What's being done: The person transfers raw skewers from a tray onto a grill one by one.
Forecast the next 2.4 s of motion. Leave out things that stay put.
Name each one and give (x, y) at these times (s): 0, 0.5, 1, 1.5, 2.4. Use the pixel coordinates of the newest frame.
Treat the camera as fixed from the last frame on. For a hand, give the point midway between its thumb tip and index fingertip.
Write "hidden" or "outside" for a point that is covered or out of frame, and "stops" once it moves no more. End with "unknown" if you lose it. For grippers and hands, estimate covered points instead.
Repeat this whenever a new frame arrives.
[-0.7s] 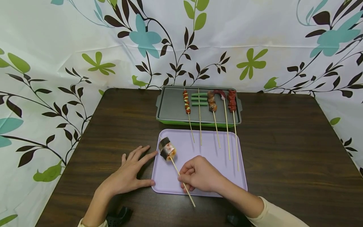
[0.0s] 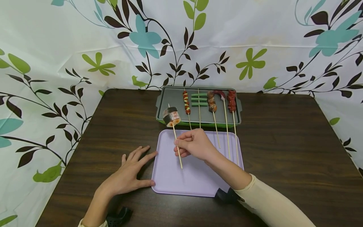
fish piece skewer: (173, 124) (175, 113) (176, 109) stops
right hand: (172, 145) (172, 129) (173, 122) (174, 125) unknown

